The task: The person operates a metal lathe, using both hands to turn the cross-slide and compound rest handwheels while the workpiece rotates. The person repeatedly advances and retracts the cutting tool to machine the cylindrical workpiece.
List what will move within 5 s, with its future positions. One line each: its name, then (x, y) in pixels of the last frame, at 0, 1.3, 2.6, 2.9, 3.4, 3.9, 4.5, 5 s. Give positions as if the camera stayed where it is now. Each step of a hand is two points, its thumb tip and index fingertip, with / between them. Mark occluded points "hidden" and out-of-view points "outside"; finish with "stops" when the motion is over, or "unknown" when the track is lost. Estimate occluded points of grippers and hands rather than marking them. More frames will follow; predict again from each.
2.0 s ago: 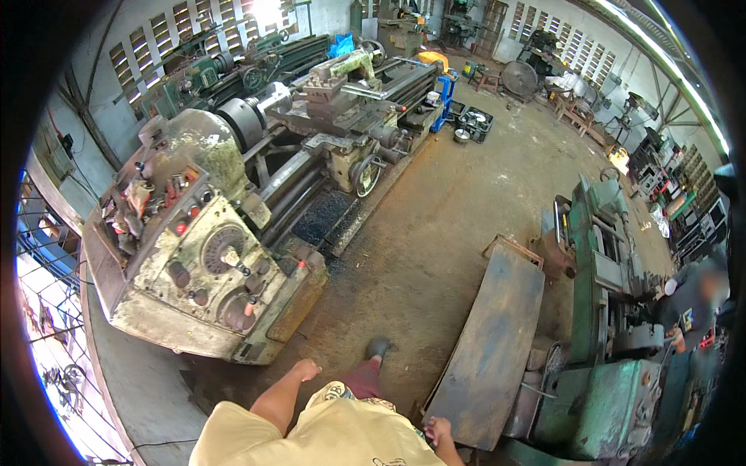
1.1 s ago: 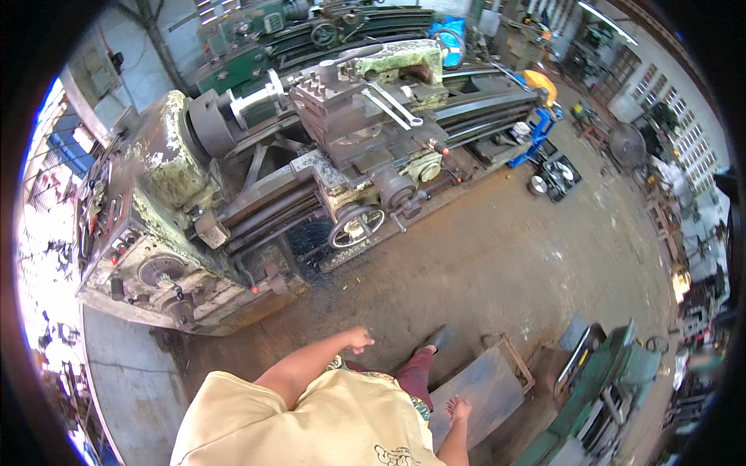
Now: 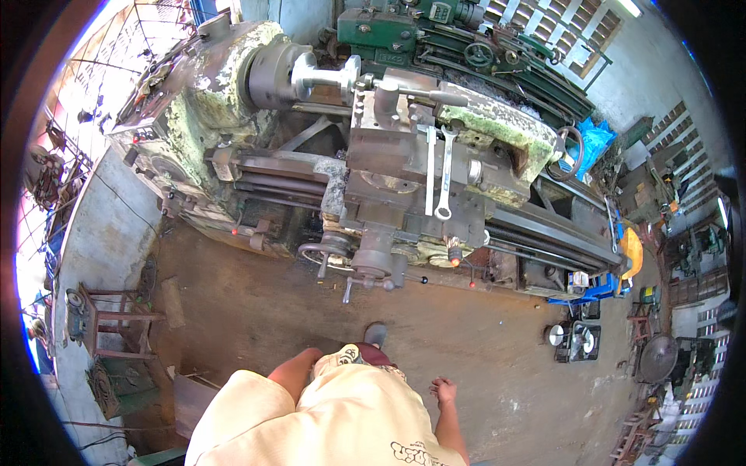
black feed lever with orange tip: (455, 253) (447, 235) stops
left hand: (327, 358)/(326, 363) (322, 336)/(323, 340) (337, 341)/(335, 347) (337, 337)/(334, 342) (339, 338)/(334, 343) (339, 343)/(331, 347) (339, 357)/(338, 342) (338, 358)/(337, 344)
right hand: (437, 379)/(437, 378) (440, 238)/(444, 238) stops

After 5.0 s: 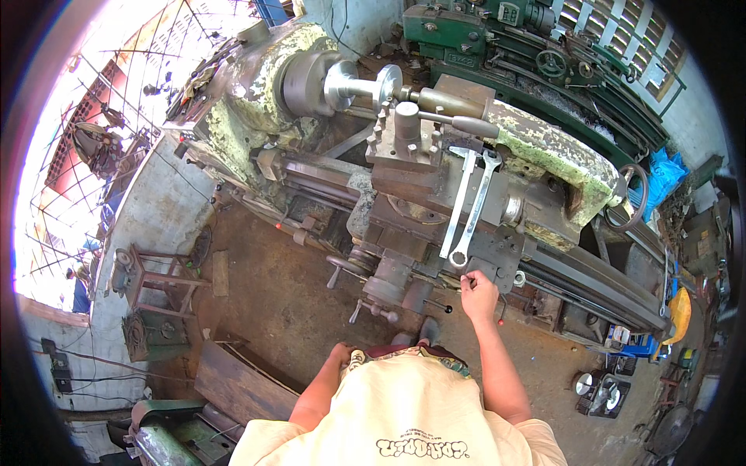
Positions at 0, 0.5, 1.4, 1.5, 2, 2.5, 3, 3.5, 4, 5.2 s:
left hand: (354, 360)/(357, 347) (355, 359)/(360, 347) (356, 353)/(356, 346) (355, 354)/(356, 346) (359, 348)/(355, 347) (356, 355)/(358, 347) (359, 352)/(359, 349) (335, 341)/(336, 343) (341, 341)/(342, 342) (349, 343)/(348, 345)

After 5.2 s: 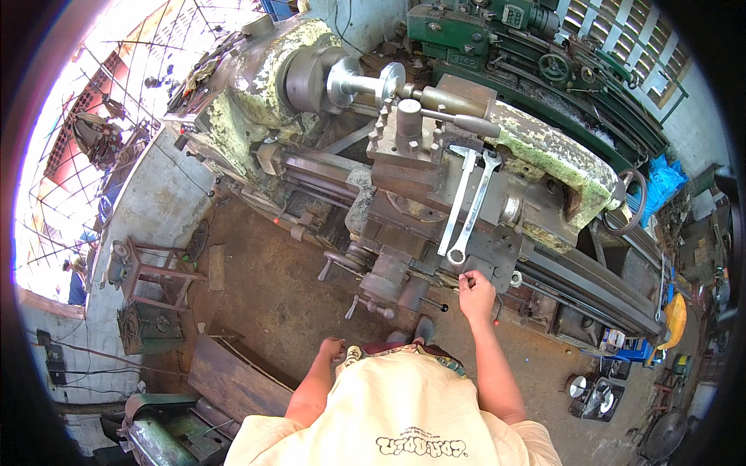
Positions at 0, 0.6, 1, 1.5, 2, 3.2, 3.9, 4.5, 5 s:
black feed lever with orange tip: (470, 281) (470, 282) (470, 281) (470, 281) (468, 280) (468, 299) stops
left hand: (344, 340)/(343, 341) (345, 339)/(345, 343) (346, 339)/(346, 343) (352, 349)/(352, 346) (352, 350)/(351, 349) (329, 366)/(330, 370) (308, 287)/(301, 286) (381, 302)/(385, 297) (333, 277)/(339, 278)
right hand: (463, 275)/(466, 278) (462, 275)/(466, 278) (462, 276)/(464, 279) (463, 273)/(465, 275) (458, 273)/(460, 275) (455, 313)/(458, 311) (471, 334)/(469, 338) (431, 334)/(436, 330) (380, 302)/(405, 295)

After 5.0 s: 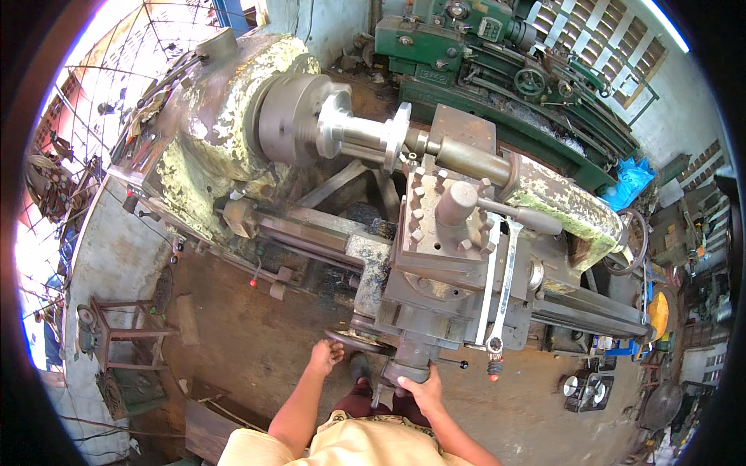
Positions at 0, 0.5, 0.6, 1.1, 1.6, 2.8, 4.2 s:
spoked carriage handwheel: (357, 340) (362, 344) stops
black feed lever with orange tip: (494, 367) (494, 367) (494, 367) (494, 367) (494, 367) (494, 367) (495, 349)
left hand: (329, 341)/(335, 341) (350, 345)/(344, 335) (358, 339)/(345, 333) (348, 330)/(348, 338) (341, 328)/(328, 329) (354, 328)/(318, 328) (352, 324)/(322, 324)
right hand: (400, 378)/(419, 361) (419, 380)/(407, 362) (411, 378)/(408, 360) (425, 372)/(415, 367) (457, 357)/(452, 363) (504, 354)/(505, 352) (487, 338)/(492, 340)

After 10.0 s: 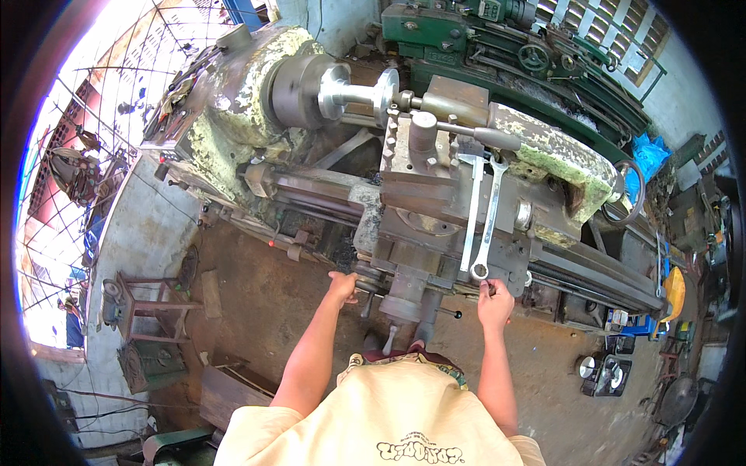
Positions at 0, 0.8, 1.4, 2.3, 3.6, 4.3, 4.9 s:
left hand: (358, 275)/(342, 275) (356, 275)/(342, 275) (354, 273)/(342, 274) (335, 340)/(334, 345) (366, 289)/(331, 275) stops

